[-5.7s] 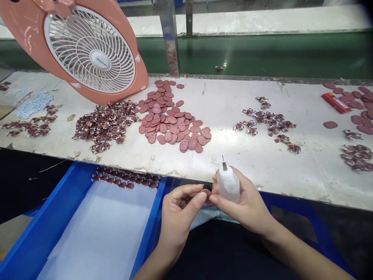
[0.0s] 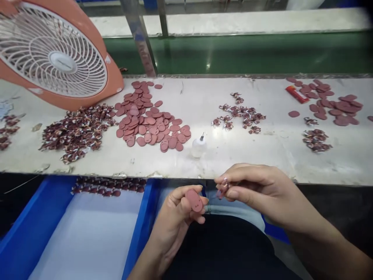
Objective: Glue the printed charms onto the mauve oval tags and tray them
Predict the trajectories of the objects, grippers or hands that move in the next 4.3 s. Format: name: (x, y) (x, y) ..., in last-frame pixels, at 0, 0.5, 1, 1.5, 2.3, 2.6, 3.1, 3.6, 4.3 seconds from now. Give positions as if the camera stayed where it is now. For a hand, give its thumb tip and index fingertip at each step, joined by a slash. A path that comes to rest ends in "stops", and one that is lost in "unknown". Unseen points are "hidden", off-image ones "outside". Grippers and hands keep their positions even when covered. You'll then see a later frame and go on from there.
mauve oval tag: (194, 200) (193, 207) (192, 208) (186, 217) (179, 218) (177, 221) (172, 215) (172, 190) (176, 219)
small printed charm: (223, 187) (200, 203) (197, 208) (195, 227) (191, 227) (184, 232) (171, 222) (176, 200) (214, 188)
left hand: (189, 196)/(199, 188) (187, 200)/(202, 202) (187, 200)/(200, 202) (185, 217)/(196, 209) (178, 217)/(192, 207) (168, 223)/(189, 227) (162, 208)/(182, 222) (144, 205)/(174, 184) (172, 212)/(175, 209)
right hand: (225, 193)/(217, 187) (203, 209)/(194, 207) (202, 213)/(192, 212) (206, 227)/(191, 227) (200, 228)/(183, 225) (196, 233)/(176, 234) (184, 224)/(167, 214) (181, 199)/(173, 198) (212, 190)/(206, 182)

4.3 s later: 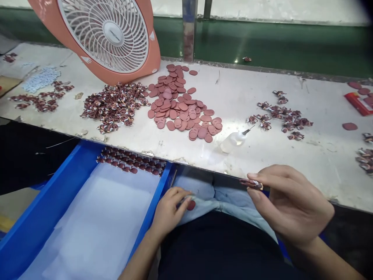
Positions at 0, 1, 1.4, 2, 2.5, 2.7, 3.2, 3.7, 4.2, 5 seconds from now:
mauve oval tag: (191, 205) (224, 200) (241, 192) (238, 192) (224, 200) (220, 194) (229, 205) (230, 204) (228, 205) (226, 205)
small printed charm: (252, 184) (230, 181) (235, 168) (242, 168) (240, 181) (252, 186) (250, 201) (242, 203) (240, 207) (232, 209)
left hand: (187, 198)/(191, 196) (222, 195)/(232, 195) (236, 200)/(220, 172) unknown
right hand: (246, 186)/(250, 174) (229, 188)/(229, 181) (233, 175)/(229, 174) (237, 177)/(238, 178) (238, 186)/(238, 183) (243, 192)/(246, 181) (250, 206)/(241, 197) (245, 207)/(236, 205) (246, 211)/(233, 208) (243, 213)/(231, 214)

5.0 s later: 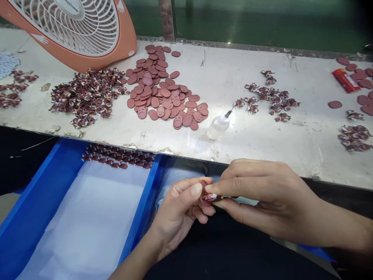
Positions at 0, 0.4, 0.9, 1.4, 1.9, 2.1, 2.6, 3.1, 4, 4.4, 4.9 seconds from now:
mauve oval tag: (206, 194) (207, 195) (209, 196) (211, 203) (204, 187) (200, 191) (186, 191) (184, 184) (176, 154) (173, 153) (126, 173)
small printed charm: (212, 198) (213, 201) (221, 211) (227, 226) (210, 194) (208, 196) (191, 193) (189, 187) (165, 169) (159, 166) (118, 176)
left hand: (204, 182)/(213, 182) (204, 185)/(213, 184) (210, 193)/(219, 188) (214, 205)/(224, 193) (203, 178)/(213, 177) (198, 178)/(211, 177) (185, 177)/(195, 189) (174, 170)/(200, 179) (182, 178)/(173, 171) (174, 170)/(170, 170) (123, 173)/(123, 175)
right hand: (222, 200)/(209, 203) (225, 202)/(211, 204) (232, 213)/(213, 206) unknown

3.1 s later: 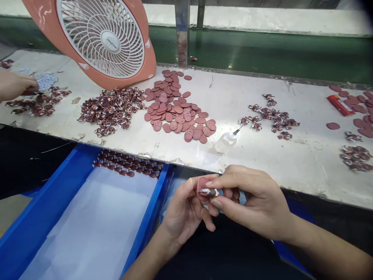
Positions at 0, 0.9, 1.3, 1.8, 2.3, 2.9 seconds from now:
mauve oval tag: (203, 190) (201, 165) (197, 165) (141, 180) (135, 180) (135, 181)
small printed charm: (209, 192) (193, 177) (185, 175) (134, 183) (128, 183) (129, 182)
left hand: (192, 178)/(214, 187) (199, 186)/(190, 179) (190, 178)/(186, 178) (137, 179)/(136, 182) (133, 180)/(130, 180) (135, 178)/(131, 178)
right hand: (215, 194)/(207, 189) (200, 181)/(198, 172) (197, 180)/(193, 172) (221, 204)/(211, 204) (222, 190)/(215, 186) (223, 183)/(219, 183)

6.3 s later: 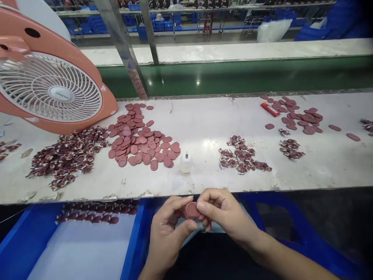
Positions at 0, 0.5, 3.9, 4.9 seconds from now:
clear glue bottle with needle tip: (186, 164) (187, 163) hidden (204, 172)
mauve oval tag: (192, 210) (168, 207) (184, 212) (159, 209)
left hand: (194, 216)/(191, 201) (166, 207)/(167, 198) (181, 215)/(187, 201) (154, 211)/(156, 196)
right hand: (193, 206)/(194, 217) (185, 171)/(189, 153) unknown

